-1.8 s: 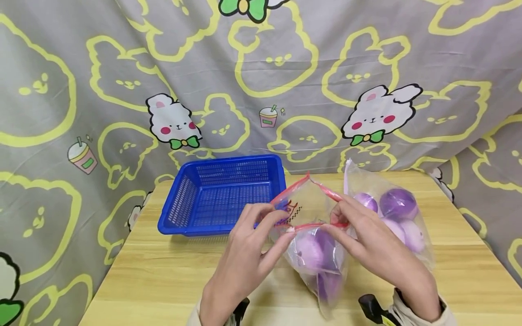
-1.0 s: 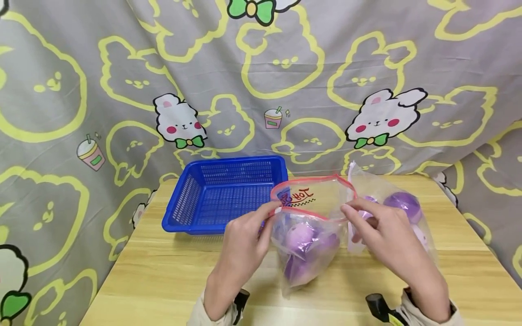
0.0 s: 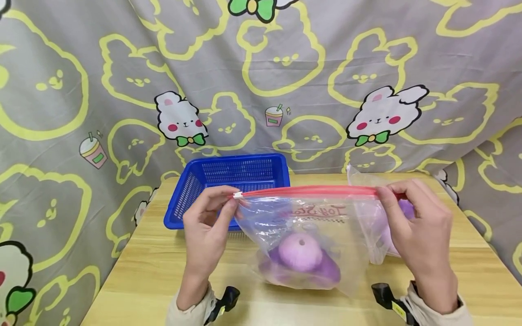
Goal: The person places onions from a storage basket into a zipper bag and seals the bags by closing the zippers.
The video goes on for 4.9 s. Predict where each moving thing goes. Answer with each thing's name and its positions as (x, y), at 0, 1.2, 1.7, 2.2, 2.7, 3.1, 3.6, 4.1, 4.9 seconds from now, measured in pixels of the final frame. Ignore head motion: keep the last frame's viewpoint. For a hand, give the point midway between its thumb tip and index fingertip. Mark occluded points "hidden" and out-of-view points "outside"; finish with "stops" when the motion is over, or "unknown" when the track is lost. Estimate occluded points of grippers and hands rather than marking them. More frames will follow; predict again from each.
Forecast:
left hand: (235, 198) (255, 209) (255, 215) (260, 219) (259, 219) (259, 217) (258, 216) (256, 214) (254, 213)
right hand: (383, 193) (323, 212) (253, 212) (259, 216) (261, 216) (267, 214) (273, 211) (280, 209) (288, 206)

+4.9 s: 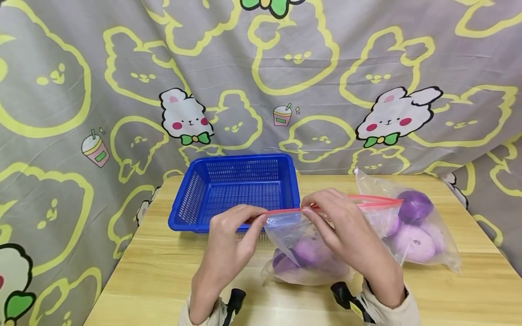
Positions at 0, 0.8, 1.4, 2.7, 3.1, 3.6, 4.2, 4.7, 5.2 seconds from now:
clear red-zipper bag of purple onions: (320, 241) (316, 241) (308, 241) (314, 244) (316, 246) (315, 247) (315, 250) (315, 250) (311, 255)
left hand: (268, 218) (262, 212) (253, 209) (262, 212) (262, 214) (257, 216) (259, 217) (263, 217) (274, 217)
right hand: (304, 211) (314, 207) (316, 207) (338, 219) (353, 223) (354, 227) (335, 233) (345, 233) (325, 239)

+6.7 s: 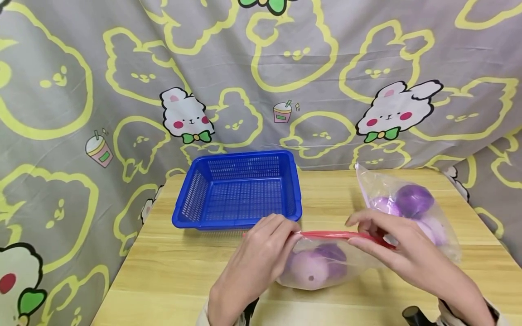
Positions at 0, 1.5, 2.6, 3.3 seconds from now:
clear red-zipper bag of purple onions: (322, 259) (317, 262) (314, 250) (316, 248)
left hand: (302, 237) (299, 243) (283, 230) (278, 225)
right hand: (354, 243) (301, 246) (336, 227) (372, 217)

